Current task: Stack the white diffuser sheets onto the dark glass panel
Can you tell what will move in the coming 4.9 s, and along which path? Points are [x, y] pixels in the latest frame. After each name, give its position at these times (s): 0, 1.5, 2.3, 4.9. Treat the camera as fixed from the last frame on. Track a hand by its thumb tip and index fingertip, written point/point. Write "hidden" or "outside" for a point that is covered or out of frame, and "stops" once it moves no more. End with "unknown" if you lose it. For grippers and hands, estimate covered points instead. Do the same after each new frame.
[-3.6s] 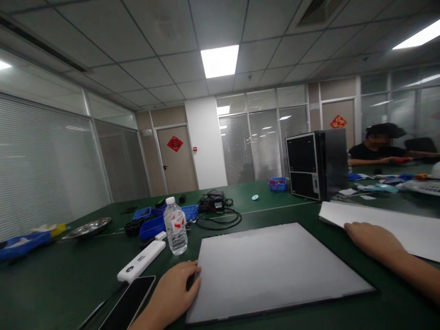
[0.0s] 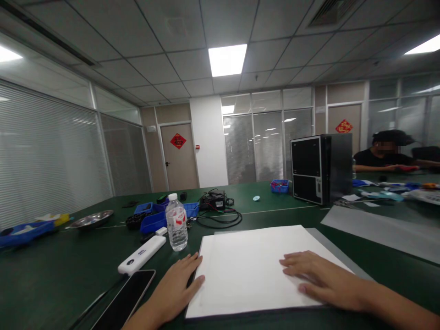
opaque white sheet: [268, 266] [268, 266] [268, 266] [267, 254]
translucent diffuser sheet: [285, 264] [268, 265] hidden hidden
translucent diffuser sheet: [388, 232] [349, 243] [296, 268] [268, 254]
left hand: [205, 277]/[203, 258] [199, 279]/[201, 261] [201, 278]/[204, 260] [200, 269]/[204, 254]
right hand: [306, 291]/[287, 272] [318, 241]/[308, 233] [297, 270]/[287, 262] [322, 236]/[313, 218]

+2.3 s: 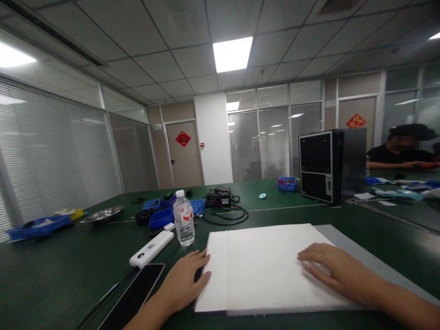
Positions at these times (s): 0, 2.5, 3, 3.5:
dark glass panel: hidden [280, 263] [279, 261] [276, 250]
opaque white sheet: [275, 263] [276, 252] [276, 251] [273, 240]
translucent diffuser sheet: [309, 268] [279, 253] [279, 252] [273, 241]
left hand: [210, 274]/[212, 256] [208, 265]/[212, 250] [202, 266]/[209, 247] [203, 258]/[209, 249]
right hand: [308, 269]/[297, 261] [336, 235]/[325, 216] [337, 230]/[330, 229] [342, 233]/[335, 229]

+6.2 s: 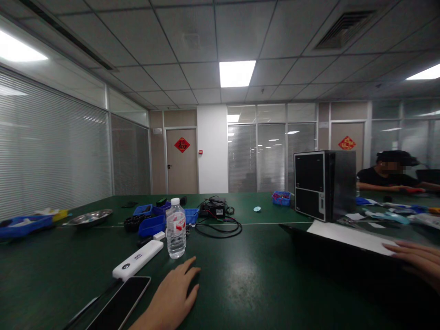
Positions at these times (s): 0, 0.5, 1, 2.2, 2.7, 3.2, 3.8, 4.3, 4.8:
dark glass panel: hidden hidden [262, 303] [267, 288] stops
translucent diffuser sheet: hidden hidden [290, 278] [380, 277] [326, 283] [268, 290] [272, 288] [261, 286] [261, 286]
translucent diffuser sheet: hidden hidden hidden hidden hidden hidden hidden [408, 267] [353, 271]
left hand: [196, 287]/[201, 271] [193, 266]/[197, 266] [202, 293]/[205, 271] [199, 281]/[203, 268] [197, 283]/[201, 268] [197, 295]/[199, 267] [202, 280]/[204, 270] stops

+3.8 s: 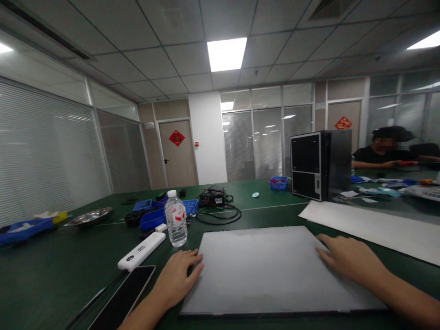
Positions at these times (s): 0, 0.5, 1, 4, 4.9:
translucent diffuser sheet: [269, 266] [260, 265] [260, 265] hidden hidden
translucent diffuser sheet: hidden hidden hidden [271, 265] [203, 273]
translucent diffuser sheet: hidden [398, 236] [346, 244] hidden hidden
right hand: [318, 248]/[318, 241] [374, 236]/[373, 235] [325, 247]/[318, 244] [296, 317]/[273, 284] [353, 236]/[347, 229]

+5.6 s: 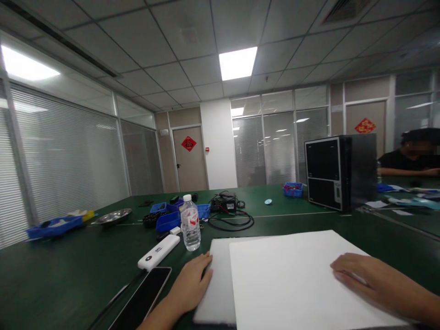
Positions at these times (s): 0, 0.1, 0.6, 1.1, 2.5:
opaque white sheet: [319, 274] [305, 280] [282, 278] [282, 275] [277, 248]

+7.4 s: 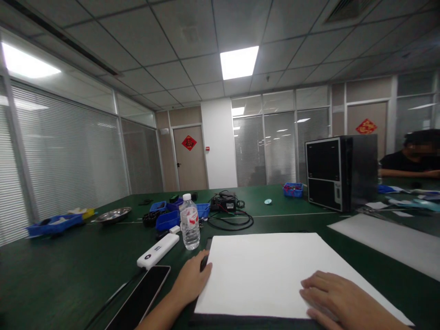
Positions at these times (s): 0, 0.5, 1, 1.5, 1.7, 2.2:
translucent diffuser sheet: [392, 240] [383, 239] [379, 238] [314, 266] [298, 275] [281, 272]
left hand: [209, 264]/[211, 252] [206, 273]/[210, 261] [210, 269]/[209, 255] [216, 263]/[214, 253] stops

